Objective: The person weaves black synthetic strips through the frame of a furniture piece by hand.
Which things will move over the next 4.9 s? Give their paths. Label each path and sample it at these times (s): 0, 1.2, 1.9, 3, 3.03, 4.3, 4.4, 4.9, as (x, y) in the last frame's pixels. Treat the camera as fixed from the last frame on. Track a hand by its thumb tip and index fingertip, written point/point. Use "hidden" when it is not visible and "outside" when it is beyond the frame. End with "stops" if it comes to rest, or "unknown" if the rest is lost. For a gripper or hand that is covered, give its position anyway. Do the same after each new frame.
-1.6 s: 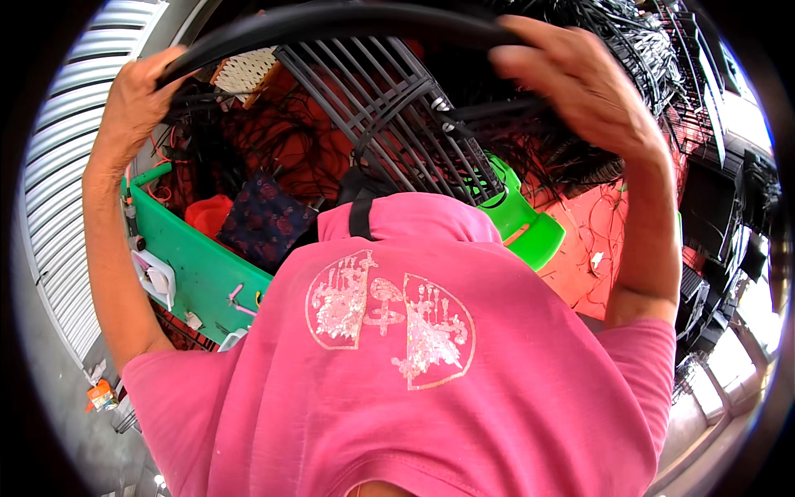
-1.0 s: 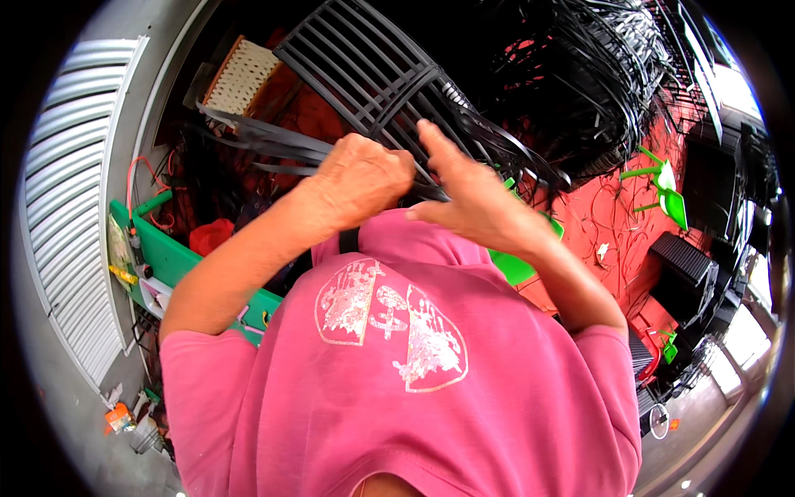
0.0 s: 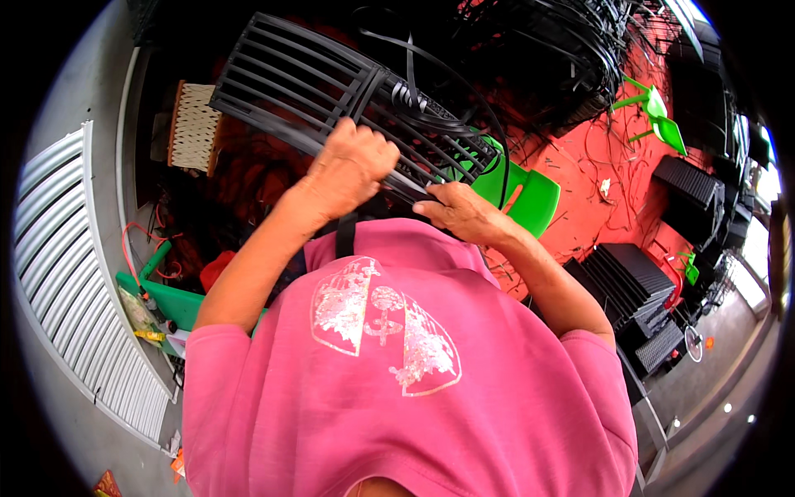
bunch of black synthetic strips: (404, 184) (408, 75) (418, 131) (348, 134) (349, 135) (338, 178) (340, 184) (350, 183)
black slatted furniture frame: (354, 106) (343, 132) (328, 154) (312, 160) (313, 160) (303, 146) (301, 146) (305, 139)
left hand: (369, 176)/(381, 161) (366, 116)/(373, 123) (347, 141)/(348, 147) (369, 142)/(373, 141) (370, 143)/(374, 141) (359, 176)/(369, 192) (360, 177)/(369, 192) (348, 185)/(352, 196)
right hand: (418, 207)/(429, 205) (413, 96)/(425, 104) (459, 102)/(473, 98) (375, 152)/(382, 144) (377, 150)/(384, 140) (378, 174)/(379, 177) (378, 179)/(371, 183) (354, 181)/(347, 187)

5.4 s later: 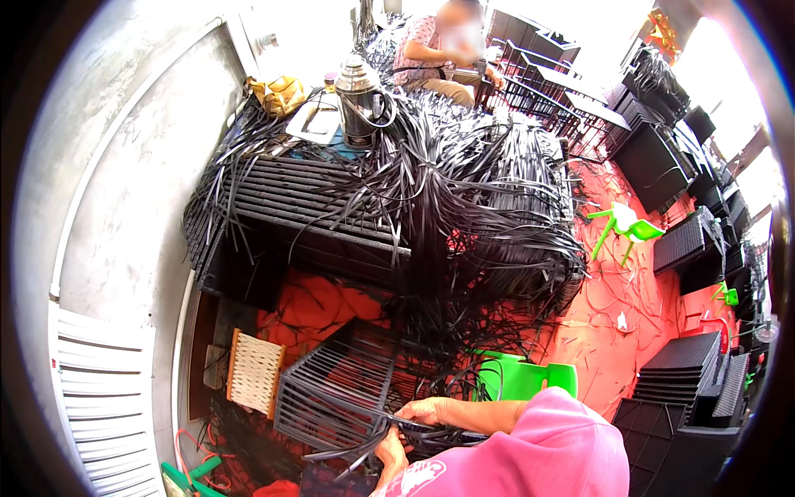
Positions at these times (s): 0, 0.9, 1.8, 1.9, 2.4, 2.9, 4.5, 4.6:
bunch of black synthetic strips: (391, 422) (386, 424) (382, 416) (381, 418) (452, 389) (472, 371) (432, 386) (425, 386)
black slatted furniture frame: (348, 398) (350, 397) (349, 396) (347, 398) (357, 406) (368, 384) (363, 382) (359, 380)
left hand: (394, 424)/(401, 430) (391, 421)/(397, 424) (390, 421)/(395, 423) (390, 421)/(394, 422) (392, 416)/(395, 419) (400, 391)/(403, 391) (404, 397)/(404, 402) (402, 396)/(402, 402)
right hand: (396, 424)/(390, 430) (386, 419)/(385, 428) (386, 413)/(385, 417) (386, 413)/(384, 418) (534, 306)/(537, 300) (614, 291)/(618, 280) (419, 403)/(418, 392) (417, 403)/(416, 392)

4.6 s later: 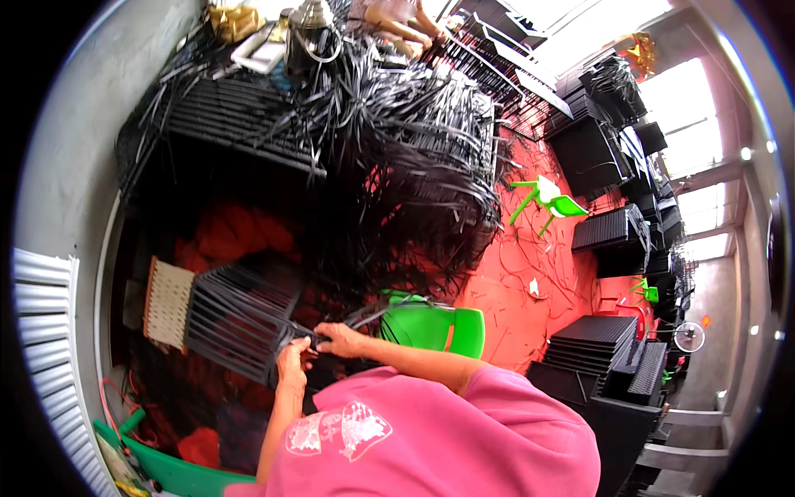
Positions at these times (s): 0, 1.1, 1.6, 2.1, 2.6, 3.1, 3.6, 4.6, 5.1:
bunch of black synthetic strips: (325, 328) (307, 328) (296, 330) (288, 323) (290, 327) (281, 346) (221, 406) (292, 316) (322, 381)
black slatted furniture frame: (261, 321) (255, 319) (252, 321) (244, 326) (261, 337) (250, 344) (231, 373) stops
left hand: (304, 338)/(304, 344) (300, 326)/(302, 330) (300, 330)/(298, 331) (300, 329)/(307, 330) (301, 348)/(280, 336) (279, 371)/(269, 362) (221, 436)/(218, 430) (313, 397)/(311, 388) (308, 396)/(300, 398)
right hand: (318, 346)/(317, 335) (309, 340)/(306, 328) (301, 328)/(299, 317) (300, 327)/(304, 325) (311, 327)/(309, 319) (304, 341)/(288, 329) (234, 379)/(233, 373) (315, 393)/(300, 366) (341, 364)/(327, 350)

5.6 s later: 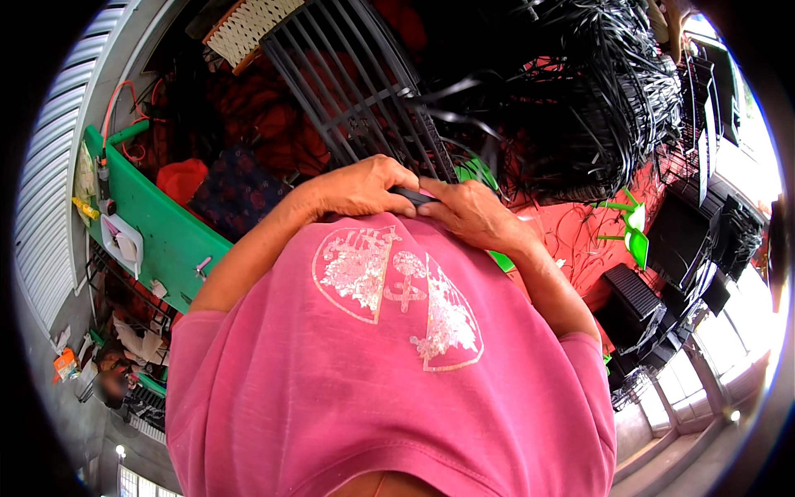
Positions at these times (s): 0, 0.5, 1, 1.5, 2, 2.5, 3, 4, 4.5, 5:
bunch of black synthetic strips: (414, 196) (476, 159) (460, 109) (446, 77) (408, 83) (396, 86) (385, 92) (364, 111) (364, 110) (426, 122)
black slatted furniture frame: (360, 99) (360, 99) (365, 100) (366, 98) (358, 100) (353, 94) (353, 89) (342, 99) (340, 99) (353, 96)
left hand: (410, 205)/(408, 203) (400, 145)/(405, 153) (410, 110)/(403, 117) (409, 105)/(402, 113) (410, 118)/(401, 122) (392, 119)/(386, 122) (384, 123)/(377, 123) (377, 132)/(373, 135) (385, 138)/(378, 142) (387, 133)/(383, 131)
right hand: (427, 208)/(439, 199) (512, 195)/(507, 202) (594, 175)/(581, 164) (452, 136)/(453, 122) (412, 133)/(408, 124) (417, 131)/(417, 130) (402, 122)/(389, 115) (385, 127)/(377, 128) (389, 122)/(383, 123) (491, 129)/(496, 125)

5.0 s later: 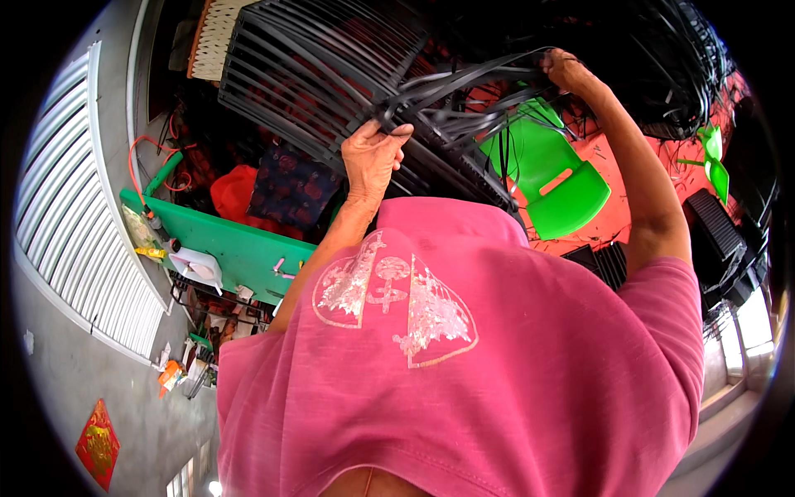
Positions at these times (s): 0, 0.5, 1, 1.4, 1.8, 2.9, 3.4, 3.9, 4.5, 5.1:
bunch of black synthetic strips: (453, 84) (480, 91) (496, 193) (452, 216) (442, 205) (421, 163) (429, 218) (427, 68) (423, 31) (462, 57)
black slatted furniture frame: (348, 99) (345, 99) (353, 91) (353, 91) (353, 91) (348, 83) (354, 86) (357, 94) stops
left hand: (406, 125)/(401, 121) (386, 131)/(388, 126) (459, 180)/(458, 157) (428, 247)/(436, 211) (411, 209)/(427, 188) (379, 122)/(375, 129) (381, 116)/(395, 128) (391, 129)/(397, 118) (403, 101)/(408, 98) (438, 105)/(436, 109)
right hand: (535, 68)/(541, 61) (547, 117)/(608, 81) (524, 315)/(492, 270) (432, 117)/(415, 85) (387, 132)/(378, 130) (421, 126)/(402, 114) (396, 120)/(399, 123) (436, 114)/(420, 99) (458, 110)/(454, 103) (447, 111)/(443, 97)

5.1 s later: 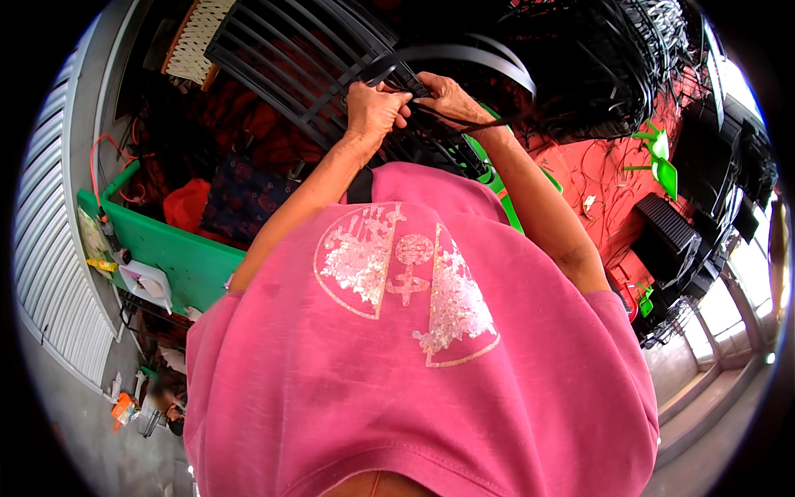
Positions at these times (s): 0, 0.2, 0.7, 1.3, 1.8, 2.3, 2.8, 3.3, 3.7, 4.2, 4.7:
bunch of black synthetic strips: (435, 52) (401, 29) (367, 108) (405, 108) (369, 115) (381, 133) (379, 147) (349, 143) (368, 135) (390, 133) (381, 138)
black slatted furniture frame: (345, 72) (342, 75) (334, 76) (330, 74) (326, 74) (329, 74) (322, 80) stops
left hand: (410, 92)/(407, 97) (401, 96)/(396, 97) (384, 106)/(384, 106) (377, 112)/(370, 108) (374, 112)/(369, 109) (378, 103)/(366, 104) (373, 105)/(359, 97) (368, 112)/(349, 106) (338, 93)/(356, 103) (361, 103)/(348, 110) (361, 110)/(351, 111)
right hand: (416, 101)/(413, 90) (419, 101)/(403, 100) (397, 109)/(383, 111) (475, 100)/(483, 93) (409, 121)/(405, 109) (387, 114)/(400, 93) (380, 95)/(360, 108) (429, 100)/(425, 90) (384, 81)/(389, 78) (346, 99)/(356, 101) (357, 96)/(373, 90)

